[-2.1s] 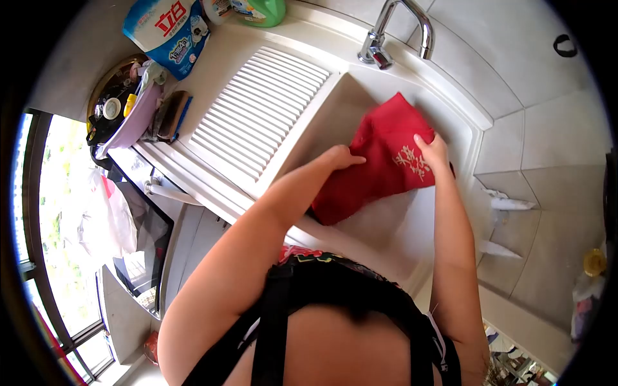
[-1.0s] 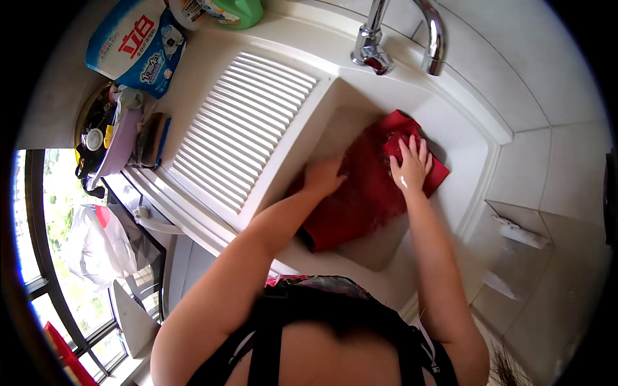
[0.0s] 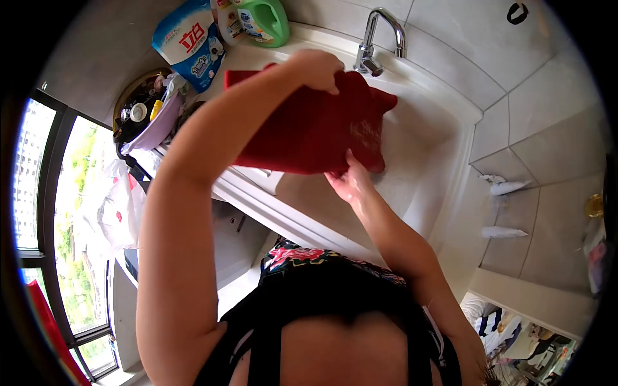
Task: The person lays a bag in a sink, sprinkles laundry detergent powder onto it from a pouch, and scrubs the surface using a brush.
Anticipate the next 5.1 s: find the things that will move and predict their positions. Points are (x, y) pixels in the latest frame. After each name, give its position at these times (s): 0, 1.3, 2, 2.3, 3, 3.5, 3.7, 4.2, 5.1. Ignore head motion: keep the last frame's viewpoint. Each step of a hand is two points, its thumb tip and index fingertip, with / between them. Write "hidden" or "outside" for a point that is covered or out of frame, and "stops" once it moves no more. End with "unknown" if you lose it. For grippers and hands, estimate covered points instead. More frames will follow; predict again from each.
red fabric bag with printed characters: (309, 125) (293, 130) (374, 132) (410, 151) (278, 117) (288, 131) (292, 127) (313, 133) (310, 143)
left hand: (334, 93)/(337, 73) (288, 106)/(286, 96) (339, 83)/(341, 79) (359, 109)/(359, 111) (239, 159)/(234, 156) (237, 132)/(234, 137) (232, 111)/(234, 112) (241, 98)/(237, 78) (261, 137)/(268, 117)
right hand: (350, 149)/(339, 149) (356, 162)/(366, 174) (482, 148)/(505, 152) (537, 142)/(550, 141) (291, 54)/(296, 34) (308, 112)/(315, 88) (344, 149)/(358, 131) (380, 184)/(381, 183) (457, 221)/(457, 222)

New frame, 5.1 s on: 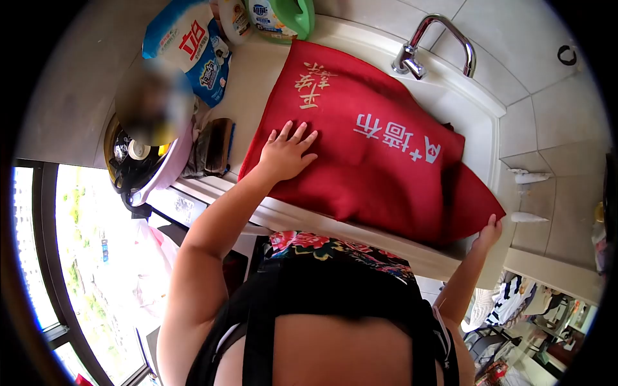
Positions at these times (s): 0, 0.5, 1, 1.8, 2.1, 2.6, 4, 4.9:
red fabric bag with printed characters: (362, 154) (359, 155) (360, 144) (343, 159) (331, 158) (305, 186) (307, 196) (307, 196)
blue and white detergent pouch: (190, 50) (190, 50) (190, 50) (190, 50) (190, 50) (190, 50) (192, 55) (394, 75)
right hand: (494, 213)/(492, 211) (436, 137)/(455, 122) (366, 144)/(379, 133) (325, 146)/(324, 120) (326, 159)/(323, 140) (349, 216)/(355, 172) (355, 200)/(355, 178) (417, 145)/(395, 129)

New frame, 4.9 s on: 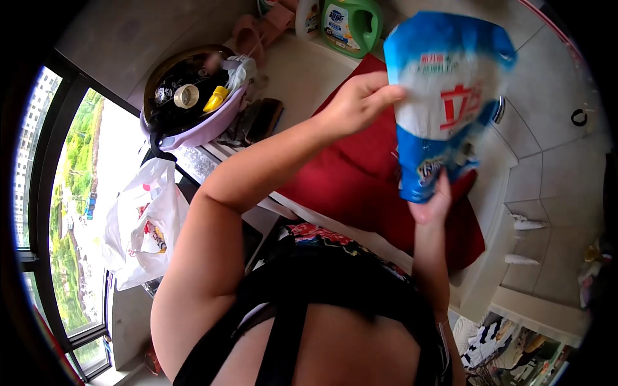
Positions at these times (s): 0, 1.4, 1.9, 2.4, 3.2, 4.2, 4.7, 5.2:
red fabric bag with printed characters: (381, 174) hidden hidden (359, 172) hidden hidden (382, 170) (381, 171)
blue and white detergent pouch: (446, 104) (446, 155) (454, 179) (450, 191) (435, 135) (505, 164) (519, 212) (495, 233)
right hand: (446, 168)/(430, 151) (482, 205)/(502, 197) (492, 225)/(512, 216) (493, 231)/(514, 218) (487, 189)/(507, 178) (513, 221)/(525, 229) (527, 272)/(540, 276) (520, 280)/(536, 276)

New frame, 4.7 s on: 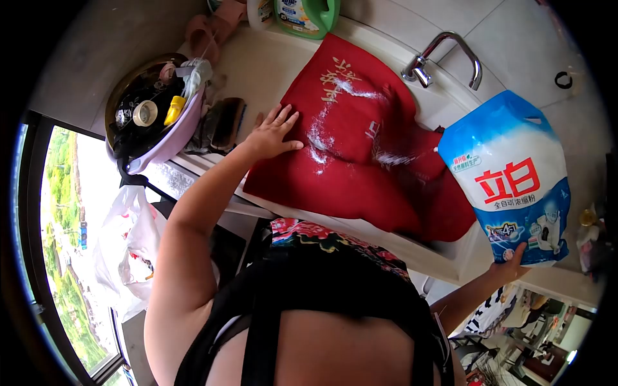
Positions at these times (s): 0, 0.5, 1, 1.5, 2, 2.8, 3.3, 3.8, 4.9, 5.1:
blue and white detergent pouch: (509, 181) (485, 205) (448, 81) (447, 85) (366, 53) (219, 33) stops
wooden scrub brush with blue bristles: (228, 123) (228, 123) (228, 123) (228, 123) (228, 123) (234, 113) (244, 133) (357, 154) (354, 69) (341, 71)
left hand: (302, 147)/(295, 113) (303, 147)/(296, 113) (302, 148)/(296, 114) (347, 126)/(336, 99) (340, 39)/(336, 50) (238, 132)/(229, 102) (240, 129)/(228, 104) (356, 151)/(368, 116) (292, 109)/(290, 87) (292, 108)/(289, 87)
right hand: (523, 241)/(537, 242) (517, 249)/(533, 242) (497, 140)/(510, 141) (459, 136)/(447, 123) (380, 111)/(355, 105) (358, 150)/(351, 142) (358, 158)/(356, 146) (359, 174)/(364, 129) (355, 80)/(351, 66) (336, 85)/(335, 69)

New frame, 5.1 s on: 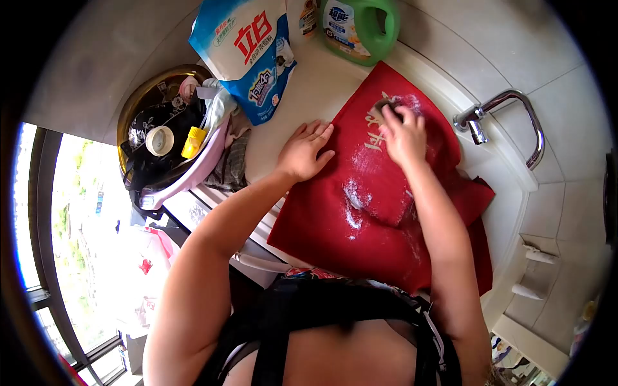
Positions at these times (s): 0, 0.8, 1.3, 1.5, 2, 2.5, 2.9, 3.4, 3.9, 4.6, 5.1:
wooden scrub brush with blue bristles: (390, 112) (438, 114) (431, 115) (433, 109) (454, 135) (378, 135) (373, 94) (407, 112) (417, 115) (374, 96) (371, 165)
right hand: (383, 129)/(384, 111) (431, 125)/(428, 107) (424, 128)/(425, 109) (424, 119)/(426, 101) (442, 136)/(453, 122) (388, 148)/(385, 127) (368, 109)/(366, 92) (395, 119)/(394, 103) (413, 127)/(415, 110) (369, 111)/(368, 94) (373, 181)/(364, 163)

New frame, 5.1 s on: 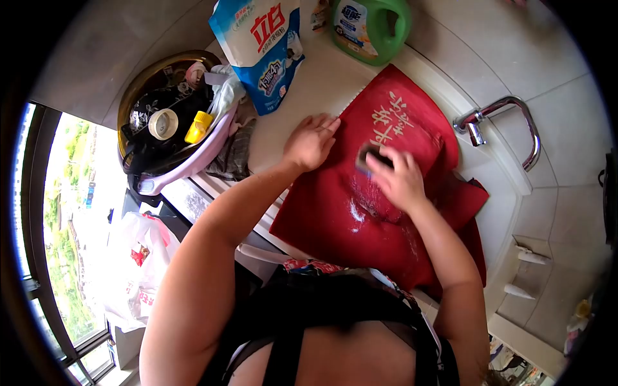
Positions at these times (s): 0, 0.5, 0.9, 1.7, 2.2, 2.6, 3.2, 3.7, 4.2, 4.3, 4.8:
wooden scrub brush with blue bristles: (376, 160) (394, 180) (396, 96) (374, 83) (403, 109) (381, 185) (366, 245) (368, 222) (327, 219) (363, 233) (319, 208)
right hand: (376, 176)/(369, 158) (390, 197)/(388, 177) (392, 110)/(391, 94) (369, 96)/(369, 80) (401, 123)/(399, 105) (380, 197)/(375, 178) (366, 262)/(356, 249) (370, 239)/(359, 227) (333, 236)/(321, 223) (365, 249)/(355, 238) (323, 226)/(309, 213)

